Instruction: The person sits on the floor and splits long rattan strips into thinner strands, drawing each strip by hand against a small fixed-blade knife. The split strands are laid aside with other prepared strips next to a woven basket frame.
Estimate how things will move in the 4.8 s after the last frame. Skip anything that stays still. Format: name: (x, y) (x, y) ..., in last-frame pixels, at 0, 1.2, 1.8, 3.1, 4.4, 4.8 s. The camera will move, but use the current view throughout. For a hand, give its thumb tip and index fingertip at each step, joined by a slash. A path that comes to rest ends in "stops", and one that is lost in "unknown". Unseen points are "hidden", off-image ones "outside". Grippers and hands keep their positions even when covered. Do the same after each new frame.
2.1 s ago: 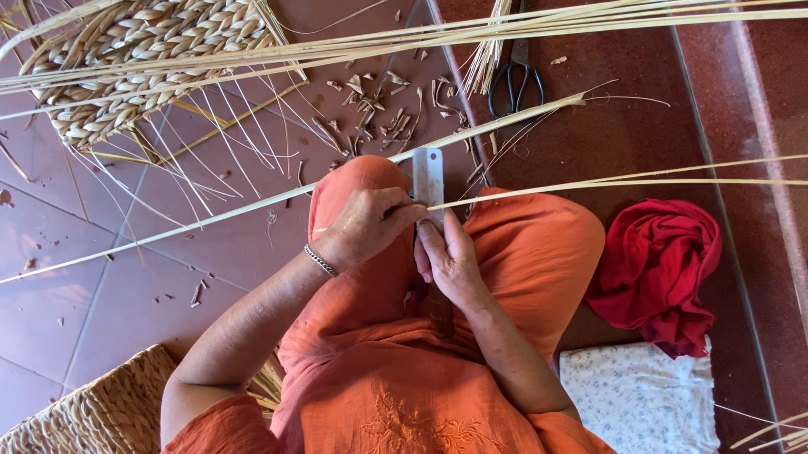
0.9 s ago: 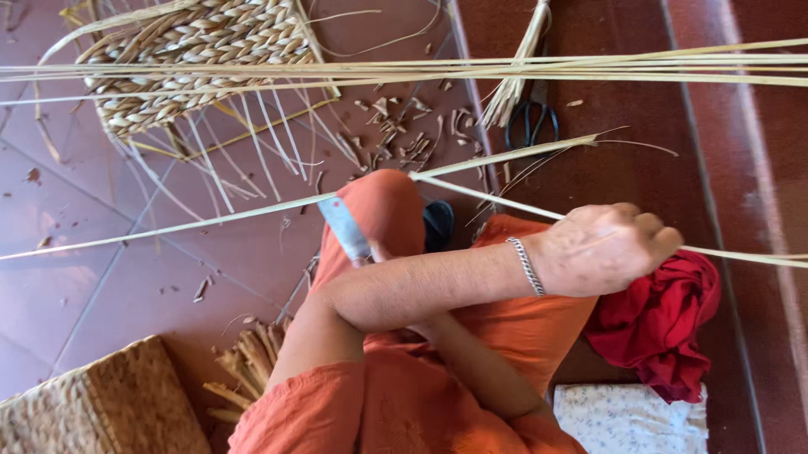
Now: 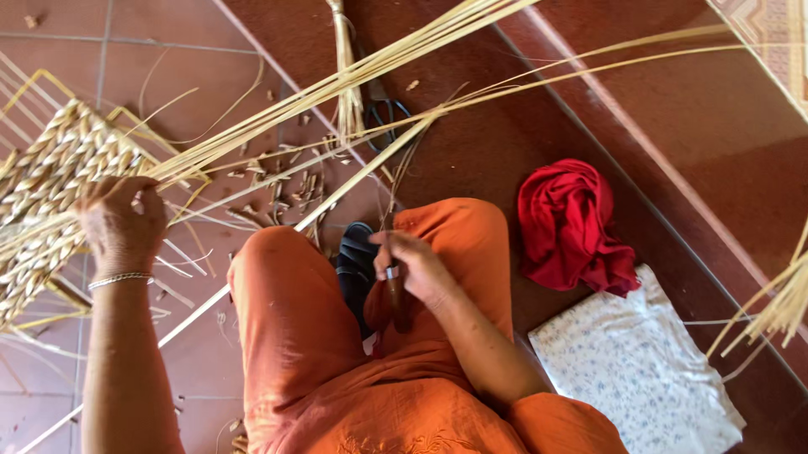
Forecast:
wooden-handled knife: (393, 267) (380, 278) (430, 257) (406, 256) (386, 252) (428, 227)
thin rattan strip: (442, 110) (395, 237) (439, 219) (420, 222) (364, 242) (374, 226)
thin rattan strip: (442, 111) (326, 147) stops
left hand: (144, 187)/(160, 183) (331, 271)/(330, 263) (259, 309)/(264, 303) (311, 286)/(313, 284) (311, 271)/(310, 271) (253, 286)/(252, 288)
right hand: (390, 234)/(373, 233) (375, 265)/(369, 250) (429, 241)/(428, 229) (403, 241)/(401, 235) (385, 239)/(381, 231) (427, 211)/(426, 206)

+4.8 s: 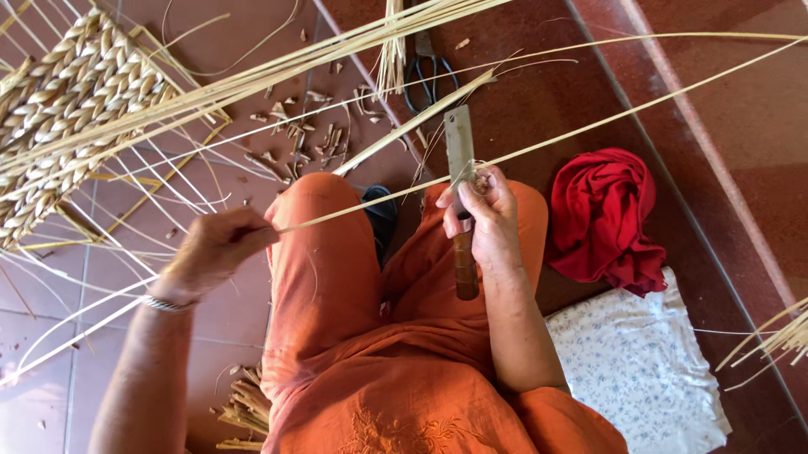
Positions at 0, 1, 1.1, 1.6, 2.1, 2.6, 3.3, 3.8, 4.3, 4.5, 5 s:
wooden-handled knife: (462, 199) (438, 208) (447, 202) (474, 191) (438, 204) (483, 191) (423, 211) (477, 199) (551, 187) (534, 202) (504, 206)
thin rattan strip: (404, 192) (393, 195) (382, 197) (386, 187) (383, 196) (344, 196) (308, 219) (267, 219) (255, 208) (252, 214) (247, 215)
left hand: (271, 237)/(270, 239) (360, 209)/(359, 205) (340, 214)/(338, 209) (277, 221)/(280, 210) (374, 203)/(367, 200) (286, 211)/(283, 212) (391, 204)/(392, 186) (351, 200)/(348, 196) (325, 183)/(326, 177) (325, 182)/(327, 177) (313, 186)/(316, 187)
right hand: (463, 183)/(463, 178) (439, 189)/(440, 181) (448, 186)/(449, 176) (475, 176)/(479, 166) (438, 191)/(440, 182) (488, 175)/(491, 164) (425, 196)/(426, 187) (482, 179)/(484, 167) (574, 164)/(565, 153) (555, 170)/(534, 144) (543, 168)/(515, 123)

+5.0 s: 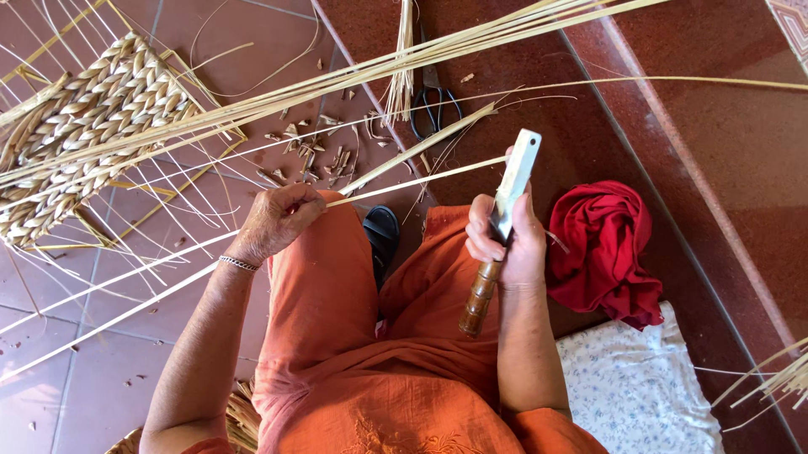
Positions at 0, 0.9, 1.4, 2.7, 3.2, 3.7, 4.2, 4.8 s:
wooden-handled knife: (500, 231) (438, 283) (430, 266) (429, 285) stops
thin rattan strip: (252, 227) (189, 270) (179, 282) (188, 292) stops
left hand: (318, 203)/(321, 204) (389, 218)/(391, 214) (388, 238)/(392, 233) (394, 250)/(400, 251) (394, 254)/(399, 255) (394, 256)/(396, 257) stops
right hand: (537, 196)/(513, 152) (464, 265)/(421, 281) (445, 254)/(427, 221) (458, 268)/(405, 245) (455, 272)/(403, 252) (454, 275)/(405, 252) (458, 270)/(405, 254) (457, 277)/(406, 258)

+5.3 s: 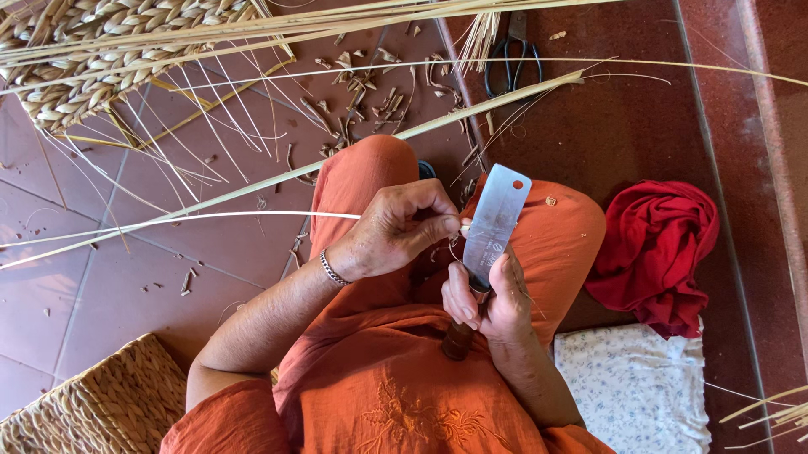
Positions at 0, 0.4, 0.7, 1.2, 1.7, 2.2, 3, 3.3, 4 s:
wooden-handled knife: (481, 261) (482, 260) (484, 260) (482, 254) (476, 253) (480, 246) (476, 246) (473, 243) (480, 246)
left hand: (455, 226)/(448, 225) (457, 227)/(449, 225) (461, 229)/(452, 226) (458, 223)/(444, 218) (457, 223)/(437, 219) (439, 213)/(438, 209) (447, 218)/(441, 218) (454, 217)/(445, 217) (459, 221)/(437, 221)
right hand: (513, 255)/(466, 225) (513, 254)/(469, 225) (517, 249)/(469, 226) (514, 238)/(464, 222) (504, 237)/(457, 226) (511, 232)/(457, 211) (508, 227)/(451, 223) (502, 231)/(454, 222) (511, 229)/(455, 224)

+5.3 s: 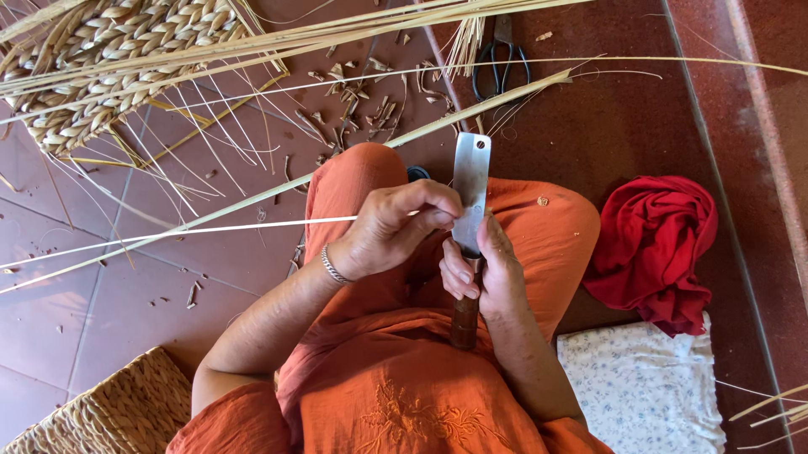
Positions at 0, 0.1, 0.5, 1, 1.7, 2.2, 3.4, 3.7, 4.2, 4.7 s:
wooden-handled knife: (468, 240) (467, 238) (499, 229) (545, 219) (452, 240) (470, 233) (427, 290) (439, 269) (427, 283) (453, 284)
thin rattan strip: (237, 227) (238, 227) (238, 227) (258, 221) (277, 229) (301, 226) (355, 282) (358, 269) (355, 279) (367, 262)
left hand: (449, 218)/(452, 212) (433, 218)/(440, 214) (355, 213)/(361, 215) (263, 201)/(264, 200) (418, 226)/(430, 206) (424, 214)/(422, 206) (367, 291)/(364, 277) (370, 275)/(368, 264) (358, 285)/(364, 272) (373, 274)/(382, 264)
right hand: (497, 219)/(455, 225) (498, 217)/(453, 220) (532, 206)/(485, 192) (583, 199)/(541, 182) (473, 211)/(430, 222) (492, 208)/(448, 197) (467, 281)/(386, 284) (480, 256)/(388, 255) (467, 277)/(385, 278) (489, 292)/(416, 273)

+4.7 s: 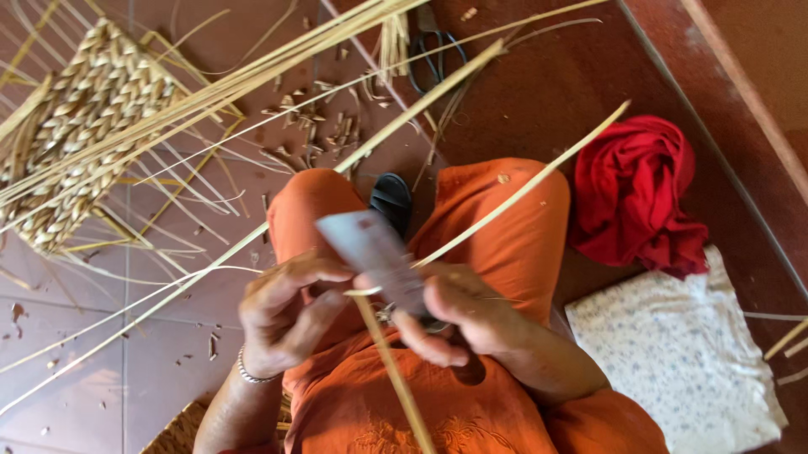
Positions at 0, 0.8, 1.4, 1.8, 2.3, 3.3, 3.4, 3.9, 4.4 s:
wooden-handled knife: (404, 290) (426, 246) (430, 191) (428, 158) (385, 192) (409, 155) (410, 149) (434, 134) (452, 185)
thin rattan strip: (322, 288) (290, 215) (274, 210) (256, 208) (267, 214) (270, 190) (266, 190) (265, 200) (307, 207)
left hand: (340, 295)/(343, 284) (369, 269)/(371, 269) (344, 223)/(353, 234) (325, 199)/(337, 210) (356, 182)/(351, 178) (342, 165)/(346, 171) (336, 163)/(342, 170) (336, 139)/(348, 135) (402, 168)/(399, 153)
right hand: (440, 289)/(367, 288) (446, 214)/(393, 228) (444, 157)/(404, 163) (440, 122)/(405, 129) (404, 178)/(360, 183) (409, 108)/(371, 121) (410, 102)/(368, 113) (443, 92)/(397, 91) (477, 149)/(420, 159)

